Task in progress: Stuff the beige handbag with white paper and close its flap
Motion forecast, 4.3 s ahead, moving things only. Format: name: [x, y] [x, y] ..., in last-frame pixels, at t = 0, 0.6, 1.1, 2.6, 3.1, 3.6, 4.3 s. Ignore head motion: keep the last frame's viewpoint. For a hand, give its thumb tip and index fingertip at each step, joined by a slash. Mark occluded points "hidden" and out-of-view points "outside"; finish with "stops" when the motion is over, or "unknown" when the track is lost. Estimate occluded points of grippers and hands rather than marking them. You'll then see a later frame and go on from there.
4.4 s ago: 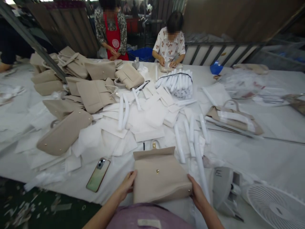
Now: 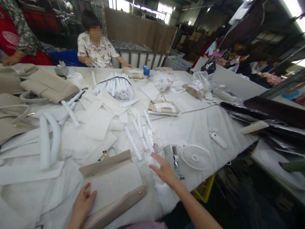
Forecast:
grey tape dispenser: [173, 162] [173, 162] [173, 162] [171, 160] [170, 149] [170, 145] [168, 144]

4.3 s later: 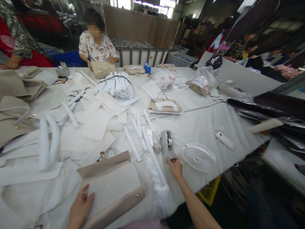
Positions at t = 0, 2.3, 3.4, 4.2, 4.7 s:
beige handbag with gold clasp: [112, 190] [104, 190] [103, 187] [106, 185] [105, 186]
white paper sheet: [114, 184] [102, 180] [104, 184] stops
left hand: [92, 192]/[88, 186] [84, 186]/[73, 184] [101, 203]/[102, 188] [87, 201]/[95, 185] [95, 203]/[107, 186]
right hand: [168, 159]/[172, 156] [107, 189]/[103, 185] [105, 201]/[102, 188] [114, 181]/[117, 167] [119, 178]/[121, 168]

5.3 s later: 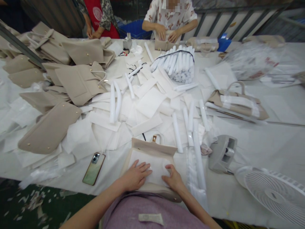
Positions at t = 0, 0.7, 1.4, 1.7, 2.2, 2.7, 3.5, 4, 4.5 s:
left hand: [144, 178]/[153, 171] [143, 173]/[151, 167] [142, 176]/[148, 171] [143, 177]/[149, 173] [142, 178]/[151, 172] [144, 180]/[150, 176] [143, 179]/[144, 178] [132, 171]/[132, 160] [131, 168]/[128, 160]
right hand: [165, 177]/[167, 169] [167, 170]/[171, 165] [164, 173]/[167, 167] [162, 174]/[151, 167] [157, 178]/[149, 171] [154, 179]/[149, 175] [149, 174]/[149, 173] [148, 172]/[147, 171] [149, 168]/[149, 170]

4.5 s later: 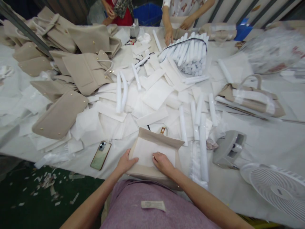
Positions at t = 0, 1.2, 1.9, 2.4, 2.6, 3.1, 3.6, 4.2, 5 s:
beige handbag with gold clasp: [155, 158] [158, 151] [158, 152] [159, 152] [159, 153] [159, 152] [159, 153] [162, 152] [161, 155]
white paper sheet: [153, 154] [157, 148] [157, 148] [158, 148] [158, 149] [158, 148] [158, 149] [161, 149] [161, 152]
left hand: [137, 156]/[133, 149] [158, 176]/[156, 157] [160, 165]/[157, 156] [158, 152]/[154, 152] [158, 153]/[154, 154] [157, 153]/[154, 154] [157, 152]/[154, 151] [155, 153]/[154, 150] [157, 152]/[156, 151]
right hand: [154, 158]/[154, 159] [158, 154]/[156, 153] [158, 153]/[156, 152] [160, 153]/[157, 150] [160, 153]/[158, 152] [160, 153]/[160, 154] [160, 153]/[160, 155] [160, 151]/[160, 154] [173, 147]/[175, 145]

